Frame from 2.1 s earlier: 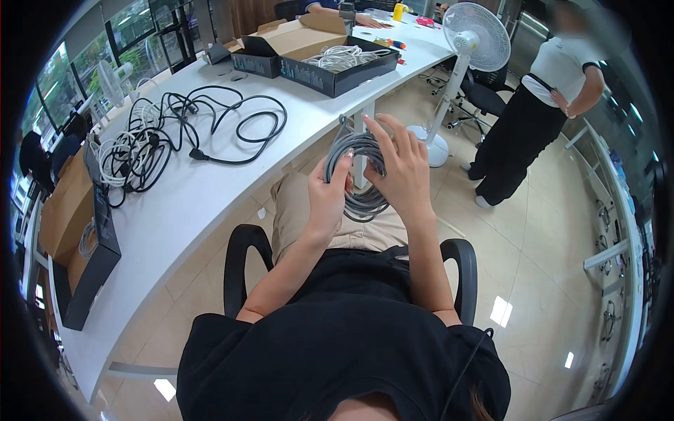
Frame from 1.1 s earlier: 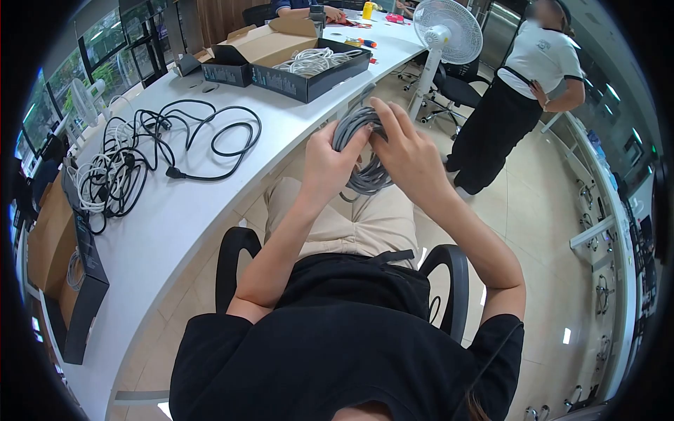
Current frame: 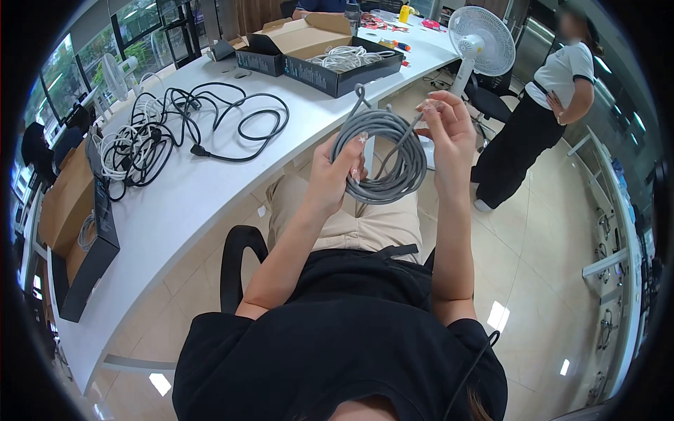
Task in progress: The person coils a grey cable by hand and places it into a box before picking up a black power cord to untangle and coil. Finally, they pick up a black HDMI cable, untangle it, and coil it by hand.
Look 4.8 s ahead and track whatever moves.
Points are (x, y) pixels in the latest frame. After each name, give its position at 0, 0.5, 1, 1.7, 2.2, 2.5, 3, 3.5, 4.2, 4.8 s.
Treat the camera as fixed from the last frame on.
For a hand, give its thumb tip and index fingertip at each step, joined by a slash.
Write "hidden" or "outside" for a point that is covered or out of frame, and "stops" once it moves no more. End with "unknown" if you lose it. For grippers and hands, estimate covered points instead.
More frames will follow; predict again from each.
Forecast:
coiled grey cable: (379, 156) (363, 157) (356, 161) (343, 163) (324, 137) (318, 138) (221, 112) (47, 230) (70, 258) (70, 258)
left hand: (359, 135)/(362, 147) (343, 142)/(348, 150) (345, 157)/(348, 155) (339, 179)/(335, 144) (306, 117)/(311, 130) (299, 114)/(303, 131) (202, 108)/(202, 110) (38, 238)/(40, 234) (57, 287)/(60, 309) (140, 107)/(130, 77)
right hand: (431, 104)/(431, 97) (384, 137)/(398, 102) (369, 155)/(378, 102) (357, 152)/(362, 124) (320, 121)/(324, 123) (313, 131)/(316, 134) (298, 82)/(282, 87) (290, 84)/(284, 91) (308, 1)/outside outside

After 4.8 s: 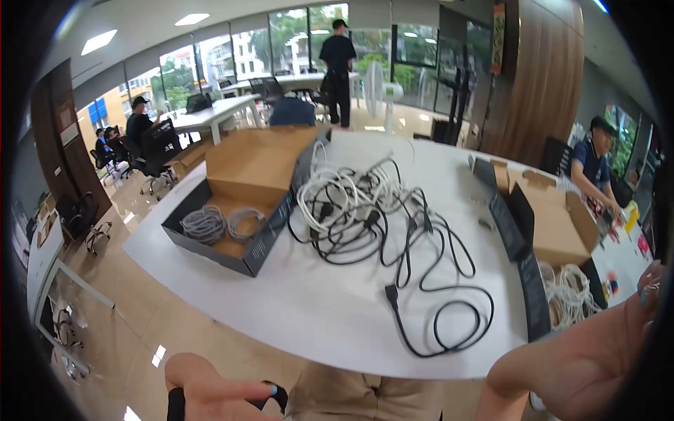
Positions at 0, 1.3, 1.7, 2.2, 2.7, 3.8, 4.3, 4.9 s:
black power cord: (440, 289) (440, 289) (431, 277) (431, 284) (472, 257) (547, 282) (547, 286) (552, 284)
left hand: outside (347, 246)/(350, 237) (325, 215)/(328, 211) (342, 241)/(354, 227) (374, 269)/(384, 257) (296, 196)/(298, 201) (436, 256)/(434, 241) (448, 221)/(441, 224)
right hand: (575, 360)/(605, 316) (433, 279)/(431, 262) (455, 230)/(458, 203) (432, 288)/(437, 277) (520, 191)/(513, 192) (651, 257)/(649, 251) (651, 252)/(649, 246) unknown

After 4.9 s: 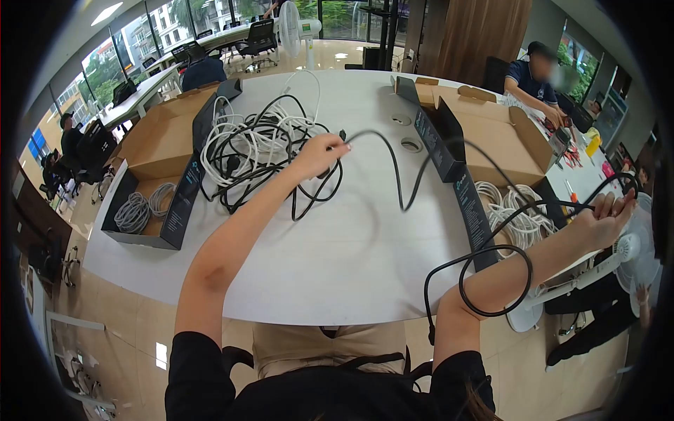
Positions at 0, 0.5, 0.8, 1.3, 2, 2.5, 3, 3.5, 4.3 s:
black power cord: (490, 210) (492, 182) (422, 255) (451, 398) outside outside outside outside (194, 386)
left hand: (347, 148)/(342, 152) (261, 106)/(272, 119) (254, 202)/(237, 187) outside/(349, 386) outside outside outside outside outside

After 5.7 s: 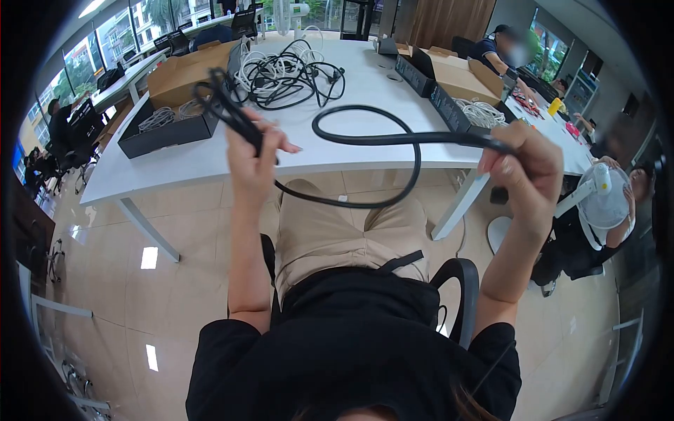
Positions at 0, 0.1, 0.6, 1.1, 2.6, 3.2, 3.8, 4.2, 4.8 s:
black power cord: (326, 142) (346, 145) (380, 209) (312, 135) (439, 214) (418, 193) (419, 185) (370, 180) (295, 203)
left hand: (271, 127)/(258, 114) (309, 141)/(302, 129) (317, 177)/(356, 225) (223, 140)/(263, 118) (337, 238)/(398, 214) (338, 223)/(365, 188) (342, 209)/(404, 170) (335, 181)/(334, 138) (247, 183)/(272, 194)
right hand: (493, 162)/(485, 161) (537, 102)/(512, 100) (567, 60)/(557, 58) (525, 154)/(517, 160) (493, 163)/(508, 170) (500, 214)/(420, 153) (500, 208)/(426, 208) (420, 173)/(389, 213) (289, 155)/(308, 204)

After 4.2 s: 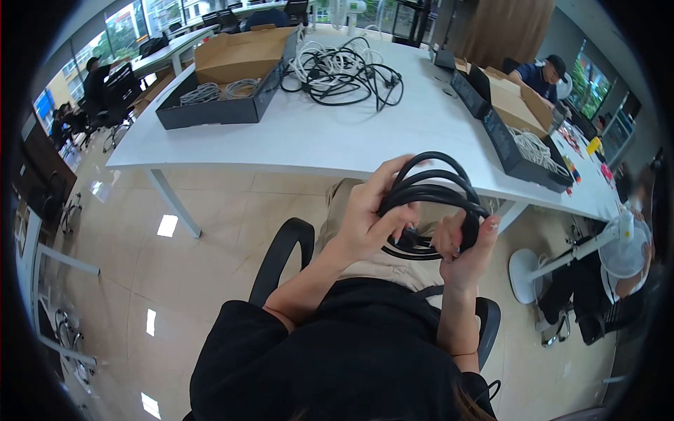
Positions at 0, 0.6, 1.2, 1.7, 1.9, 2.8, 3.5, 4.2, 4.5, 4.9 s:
black power cord: (432, 205) (343, 211) (351, 160) (402, 102) (386, 107) (385, 113) (480, 70) (484, 79) stops
left hand: (413, 209)/(413, 159) (303, 184)/(330, 202) (306, 154)/(322, 143) (405, 126)/(397, 112) (386, 119)/(382, 112) (381, 117)/(382, 115) (479, 67)/(481, 73) (488, 85)/(491, 91) (495, 49)/(492, 44) (505, 55)/(532, 60)
right hand: (496, 217)/(453, 247) (368, 170)/(375, 225) (371, 108)/(364, 142) (435, 73)/(416, 91) (442, 56)/(435, 61) (495, 91)/(502, 84) (498, 90)/(507, 86) (499, 89)/(508, 84) (494, 89)/(505, 82) (483, 79)/(492, 76)

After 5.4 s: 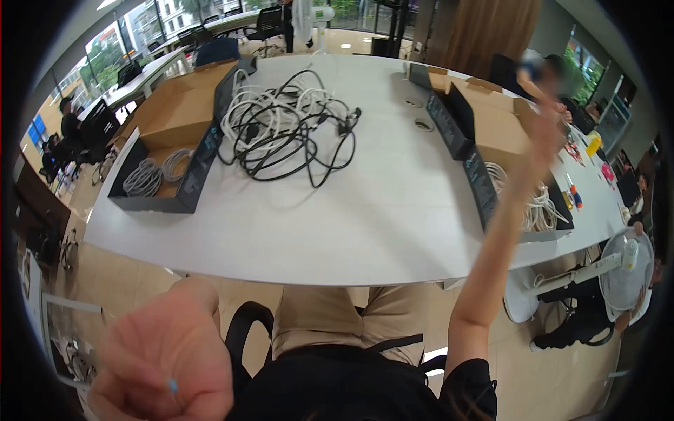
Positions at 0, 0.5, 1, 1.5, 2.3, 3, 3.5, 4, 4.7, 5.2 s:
right hand: (535, 118)/(541, 105) outside outside outside outside outside unknown

